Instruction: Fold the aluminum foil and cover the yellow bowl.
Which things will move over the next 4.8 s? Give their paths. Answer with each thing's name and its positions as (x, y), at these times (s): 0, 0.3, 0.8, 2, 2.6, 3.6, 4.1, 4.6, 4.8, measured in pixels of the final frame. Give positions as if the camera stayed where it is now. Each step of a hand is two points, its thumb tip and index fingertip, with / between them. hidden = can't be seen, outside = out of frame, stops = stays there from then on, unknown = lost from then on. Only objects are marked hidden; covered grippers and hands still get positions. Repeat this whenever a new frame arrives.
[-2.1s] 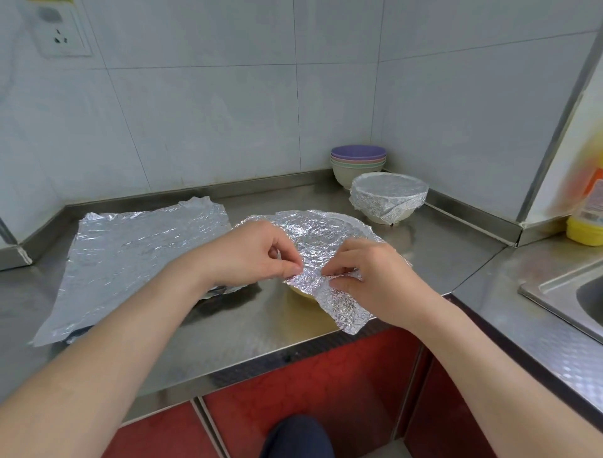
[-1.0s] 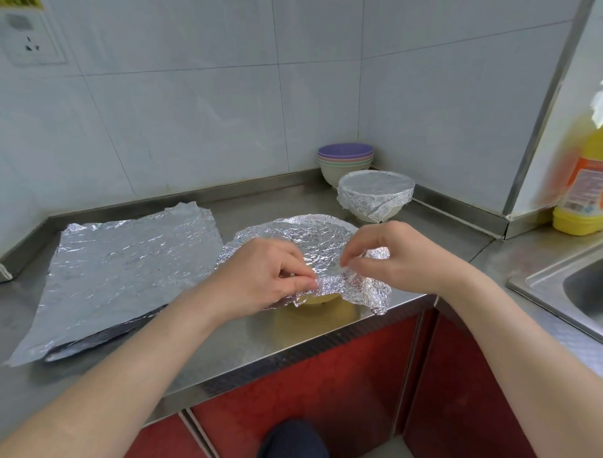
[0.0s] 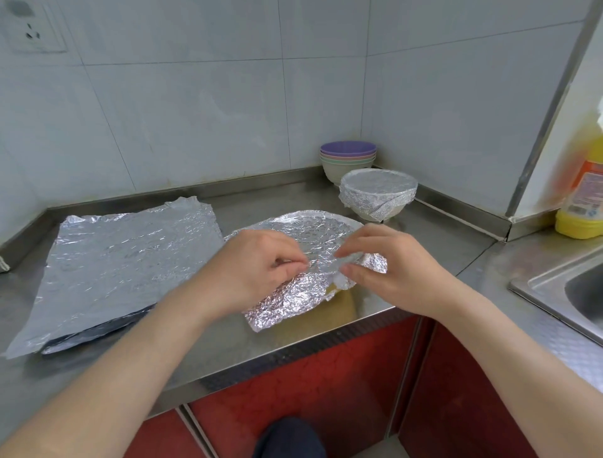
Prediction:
crinkled aluminum foil sheet: (316, 251) (313, 250) (318, 250) (329, 253) (319, 244) (319, 250) (330, 254) (326, 247) (325, 247)
yellow bowl: (332, 291) (333, 291) (347, 290) hidden hidden hidden hidden hidden hidden
left hand: (307, 264)/(312, 262) (313, 283)/(311, 277) (329, 281)/(324, 281) (317, 257)/(324, 254) (328, 279)/(325, 279) (322, 284)/(320, 274) (324, 278)/(323, 269) stops
right hand: (339, 267)/(334, 257) (325, 281)/(322, 275) (340, 280)/(339, 273) (352, 256)/(347, 253) (324, 279)/(329, 274) (334, 282)/(335, 279) (356, 267)/(349, 260) (328, 283)/(331, 281) (328, 282)/(330, 280)

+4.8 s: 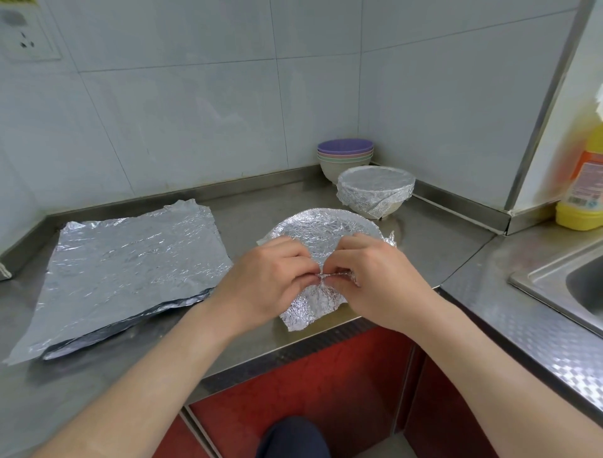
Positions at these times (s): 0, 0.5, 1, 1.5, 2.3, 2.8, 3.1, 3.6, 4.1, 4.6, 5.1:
left hand: (322, 275)/(317, 272) (313, 268)/(312, 265) (302, 272)/(306, 265) (302, 270)/(301, 271) (306, 268)/(303, 267) (318, 272)/(320, 269) (287, 263)/(291, 260) (316, 276)/(313, 274) (344, 271)/(338, 270) (368, 270)/(362, 273) (371, 260)/(376, 246)
right hand: (324, 281)/(326, 279) (324, 276)/(324, 272) (335, 276)/(332, 275) (331, 279)/(327, 277) (318, 276)/(319, 268) (329, 282)/(329, 276) (323, 266)/(321, 253) (328, 286)/(327, 279) (400, 264)/(397, 247) (378, 263)/(377, 257) (363, 280)/(379, 253)

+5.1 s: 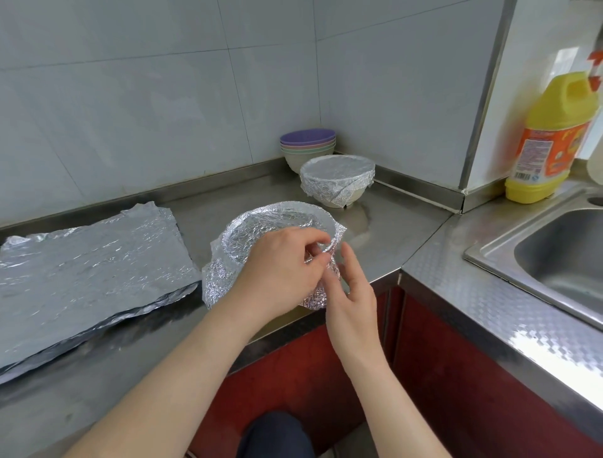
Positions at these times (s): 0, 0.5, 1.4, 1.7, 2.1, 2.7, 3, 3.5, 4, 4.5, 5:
crinkled aluminum foil sheet: (269, 231) (284, 236) (282, 233) (296, 247) (292, 241) (291, 245) (292, 243) (305, 231) (301, 229) stops
left hand: (327, 249)/(332, 235) (303, 263)/(309, 258) (309, 259)/(312, 262) (289, 228)/(296, 227) (267, 221)/(268, 210) (278, 238)/(284, 222) (278, 236)/(289, 224) (300, 230)/(297, 224) (300, 234)/(294, 220) (306, 250)/(307, 237) (275, 212)/(277, 196)
right hand: (323, 269)/(339, 241) (308, 279)/(329, 238) (324, 232)/(338, 226) (341, 220)/(357, 215) (335, 220)/(348, 207) (322, 212)/(324, 209) (320, 192)/(330, 196) (322, 260)/(340, 226) (330, 248)/(338, 227) (346, 223)/(346, 227) (342, 207)/(337, 208)

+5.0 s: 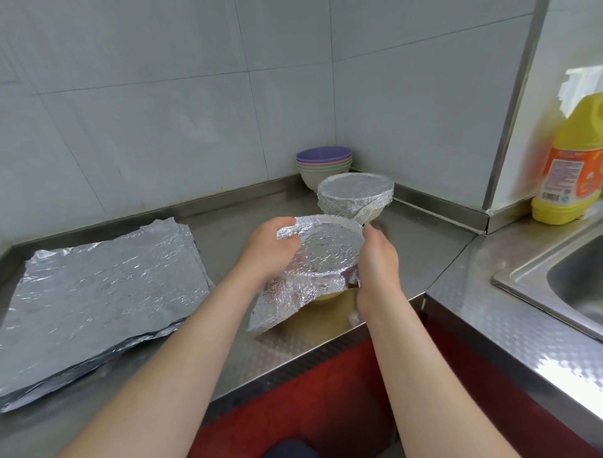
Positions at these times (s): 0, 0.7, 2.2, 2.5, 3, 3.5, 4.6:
crinkled aluminum foil sheet: (318, 253) (319, 259) (305, 244) (302, 241) (280, 239) (300, 256) (297, 250)
left hand: (295, 233)/(296, 216) (309, 249)/(301, 228) (335, 274)/(334, 270) (338, 271)/(338, 267) (337, 253)/(346, 245) (255, 243)/(264, 235) (336, 276)/(334, 253)
right hand: (363, 229)/(357, 228) (357, 227)/(346, 231) (349, 273)/(338, 266) (354, 257)/(344, 264) (349, 240)/(332, 245) (350, 235)/(349, 241) (345, 286)/(336, 246)

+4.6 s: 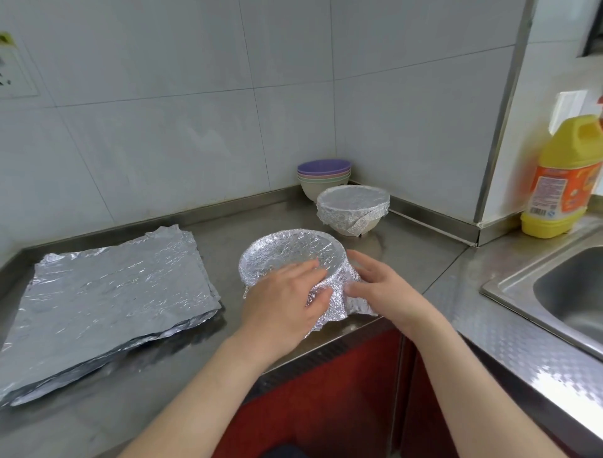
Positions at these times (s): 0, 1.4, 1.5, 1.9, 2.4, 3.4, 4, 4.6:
crinkled aluminum foil sheet: (296, 257) (296, 268) (293, 272) (293, 274) (288, 280) (281, 273) (277, 269) (274, 263)
yellow bowl: hidden hidden (273, 315) (280, 319) (286, 326) hidden hidden hidden
left hand: (331, 281)/(330, 261) (266, 250)/(259, 243) (247, 249)/(247, 239) (250, 248)/(257, 239) (254, 245)/(259, 260) (320, 295)/(314, 303) (323, 291)/(317, 299) (321, 288)/(312, 295)
right hand: (341, 292)/(333, 254) (336, 258)/(327, 264) (337, 250)/(332, 265) (331, 243)/(336, 250) (317, 242)/(324, 255) (332, 284)/(323, 289) (318, 278)/(316, 283) (319, 255)/(321, 254)

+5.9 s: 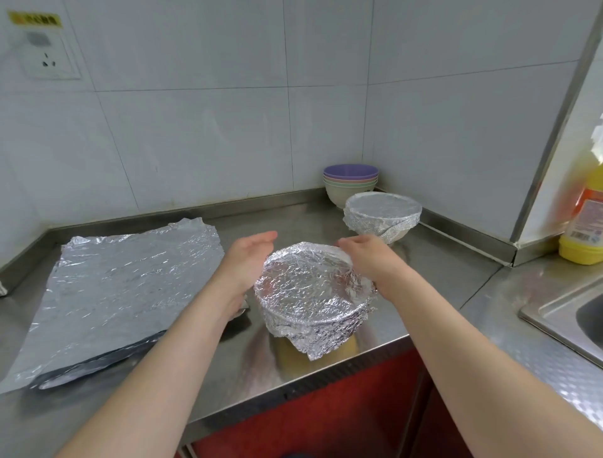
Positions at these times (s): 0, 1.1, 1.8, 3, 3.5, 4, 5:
crinkled aluminum foil sheet: (311, 286) (311, 288) (319, 285) (328, 298) (332, 290) (335, 286) (318, 229)
yellow bowl: hidden hidden hidden (349, 351) (351, 339) (349, 339) (320, 261)
left hand: (269, 248)/(282, 233) (255, 261)/(276, 256) (274, 262)/(277, 248) (285, 277)/(275, 254) (302, 268)/(306, 251) (346, 324)/(347, 317) (307, 241)/(308, 245)
right hand: (343, 241)/(345, 248) (383, 237)/(373, 231) (361, 259)/(354, 249) (398, 276)/(386, 272) (386, 272)/(394, 246) (357, 320)/(352, 314) (394, 221)/(394, 230)

